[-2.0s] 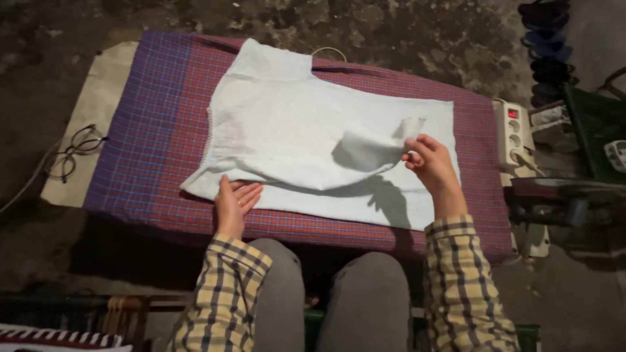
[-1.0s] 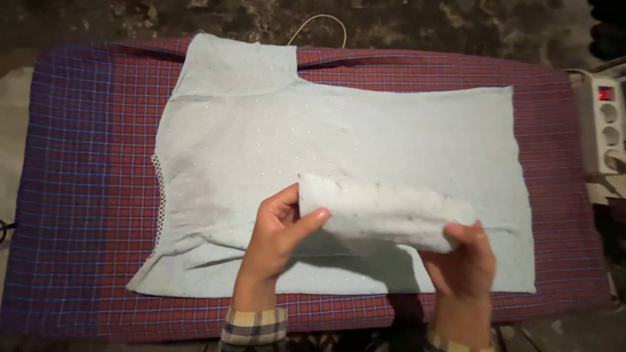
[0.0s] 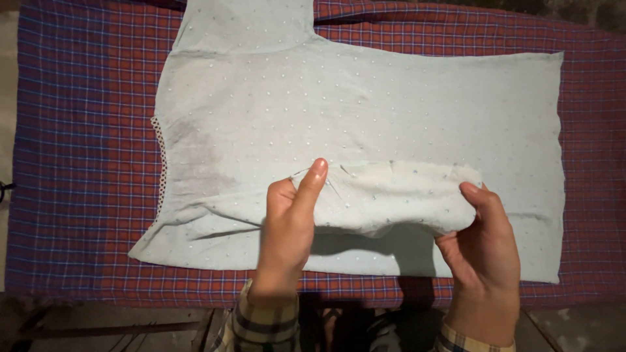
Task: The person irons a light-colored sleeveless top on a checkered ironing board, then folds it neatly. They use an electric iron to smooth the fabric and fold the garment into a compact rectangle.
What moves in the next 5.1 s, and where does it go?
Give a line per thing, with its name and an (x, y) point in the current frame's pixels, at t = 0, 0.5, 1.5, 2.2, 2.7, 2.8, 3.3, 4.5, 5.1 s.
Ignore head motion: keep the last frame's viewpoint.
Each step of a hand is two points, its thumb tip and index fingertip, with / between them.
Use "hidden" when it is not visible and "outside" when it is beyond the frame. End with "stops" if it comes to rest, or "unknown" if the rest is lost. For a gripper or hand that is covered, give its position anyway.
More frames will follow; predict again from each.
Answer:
light blue blouse: (347, 152) (346, 152) (345, 153) (367, 157) (354, 154) (351, 155) (350, 158) (349, 155) (346, 154)
left hand: (320, 166)/(314, 215) (315, 167)/(324, 212) (295, 150)/(339, 150) (294, 174)/(356, 181) (295, 157)/(350, 152) (296, 156)/(349, 151) (298, 156)/(352, 150) (333, 171)/(335, 199) (355, 202)/(361, 200)
right hand: (472, 185)/(447, 174) (471, 186)/(460, 176) (439, 178)/(436, 175) (514, 196)/(485, 173) (490, 185)/(465, 167) (488, 183)/(465, 170) (484, 183)/(465, 174) (450, 186)/(437, 166) (453, 185)/(448, 167)

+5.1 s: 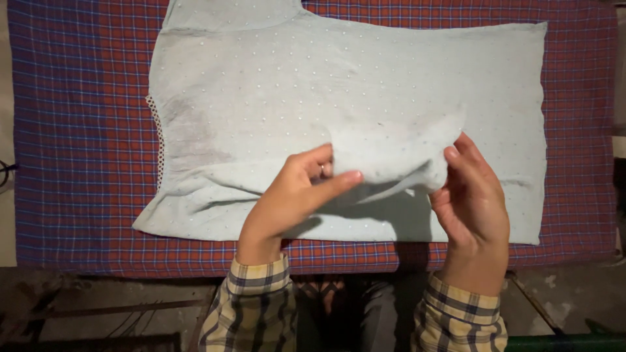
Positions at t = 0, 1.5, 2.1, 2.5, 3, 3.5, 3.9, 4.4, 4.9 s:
light blue blouse: (340, 122) (339, 126) (334, 122) (304, 130) (299, 134) (299, 135) (299, 136) (303, 128) (299, 127)
left hand: (349, 168)/(356, 168) (324, 147)/(332, 140) (307, 143)/(297, 98) (295, 145)/(282, 96) (300, 156)/(301, 117) (300, 155)/(302, 120) (300, 156)/(303, 119) (326, 180)/(333, 151) (314, 173)/(318, 134)
right hand: (447, 150)/(442, 133) (433, 151)/(431, 150) (436, 149)/(431, 149) (423, 167)/(429, 148) (459, 177)/(440, 117) (462, 178)/(438, 116) (463, 185)/(439, 117) (437, 202)/(415, 157) (438, 221)/(417, 149)

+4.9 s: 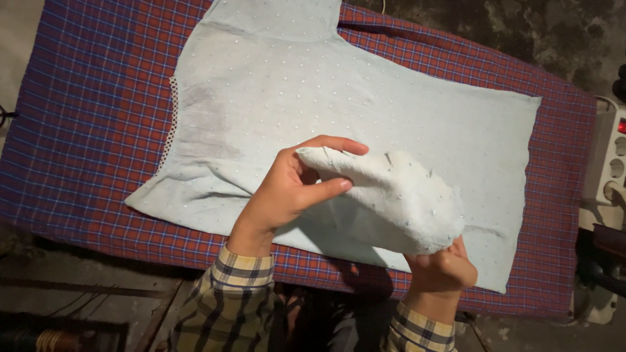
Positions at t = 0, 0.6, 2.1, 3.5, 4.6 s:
light blue blouse: (335, 145) (336, 147) (362, 122) (365, 139) (363, 138)
left hand: (348, 186)/(359, 154) (346, 185)/(360, 140) (213, 157)/(257, 176) (204, 162)/(233, 174) (177, 184)/(174, 178)
right hand: (439, 255)/(428, 188) (448, 240)/(432, 195) (543, 161)/(540, 163) (478, 204)/(478, 203) (470, 188)/(481, 186)

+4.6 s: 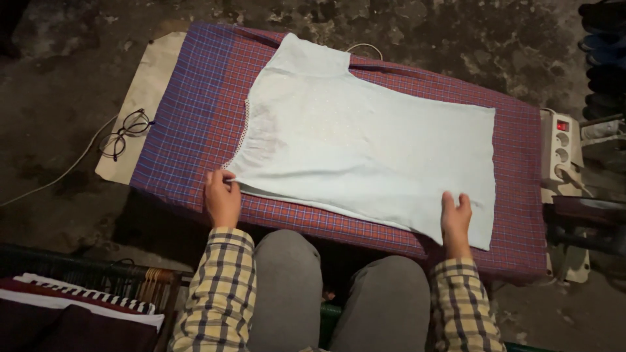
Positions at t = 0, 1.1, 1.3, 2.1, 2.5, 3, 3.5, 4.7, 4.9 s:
left hand: (233, 182)/(231, 177) (327, 168)/(318, 159) (337, 169)/(333, 163) (313, 162)/(306, 147) (308, 195)/(307, 169) (247, 177)/(230, 155) (228, 188)/(210, 168) (348, 108)/(362, 94) (350, 87)/(355, 84)
right hand: (449, 192)/(461, 193) (457, 203)/(466, 200) (461, 201)/(473, 193) (454, 222)/(468, 210) (411, 222)/(427, 201) (408, 216)/(430, 194) (407, 216)/(430, 195) (414, 127)/(416, 112) (427, 118)/(431, 105)

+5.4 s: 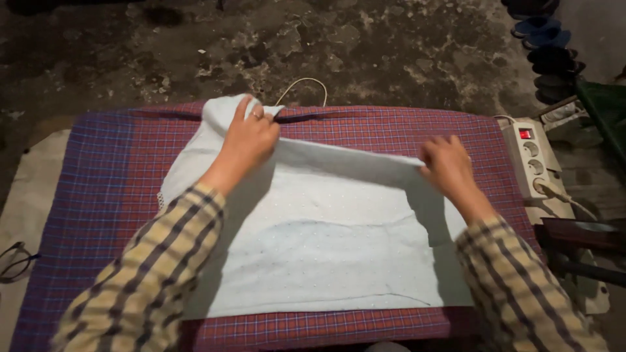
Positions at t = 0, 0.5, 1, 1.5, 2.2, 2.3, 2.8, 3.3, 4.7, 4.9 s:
light blue blouse: (315, 215) (296, 232) (292, 223) (294, 235) (305, 238) (302, 234) (308, 235) (313, 240) stops
left hand: (268, 135)/(268, 134) (249, 197)/(249, 182) (182, 179)/(195, 174) (166, 170)/(195, 169) (174, 190)/(182, 192) (178, 191)/(183, 193) (182, 203)/(186, 201) (181, 213)/(173, 212) (147, 182)/(140, 182) (160, 180)/(155, 186)
right hand: (420, 172)/(425, 161) (348, 165)/(352, 161) (262, 103)/(266, 108) (284, 253)/(282, 255) (449, 233)/(441, 227) (456, 229)/(449, 222) (479, 228)/(467, 220) (473, 230)/(465, 229) (271, 247)/(268, 236) (306, 226)/(306, 214)

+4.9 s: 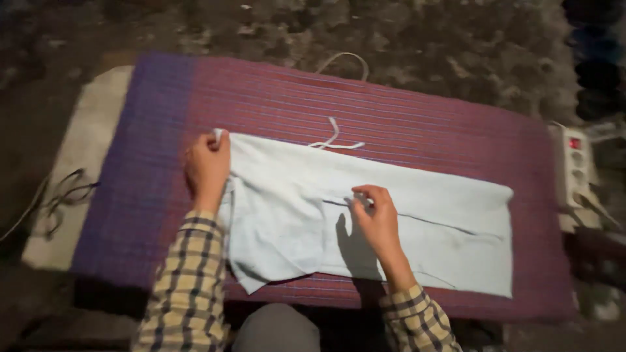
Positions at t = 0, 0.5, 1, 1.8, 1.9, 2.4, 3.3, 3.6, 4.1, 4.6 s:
light blue blouse: (360, 215) (362, 216) (359, 218) (348, 212) (349, 212) (349, 213) (344, 209) (340, 214) (349, 221) (361, 199)
left hand: (223, 134)/(216, 140) (228, 134)/(224, 135) (225, 142)/(217, 141) (330, 201)/(330, 195) (327, 197)/(327, 196) (323, 200)/(323, 198) (235, 239)/(208, 228) (251, 244)/(240, 239) (314, 279)/(323, 259) (269, 193)/(270, 182)
right hand: (356, 201)/(356, 189) (467, 174)/(475, 172) (492, 168)/(493, 176) (480, 228)/(483, 220) (481, 227)/(485, 222) (488, 235)/(486, 230) (267, 233)/(276, 214) (282, 254)/(286, 239) (333, 266)/(329, 239) (432, 206)/(435, 205)

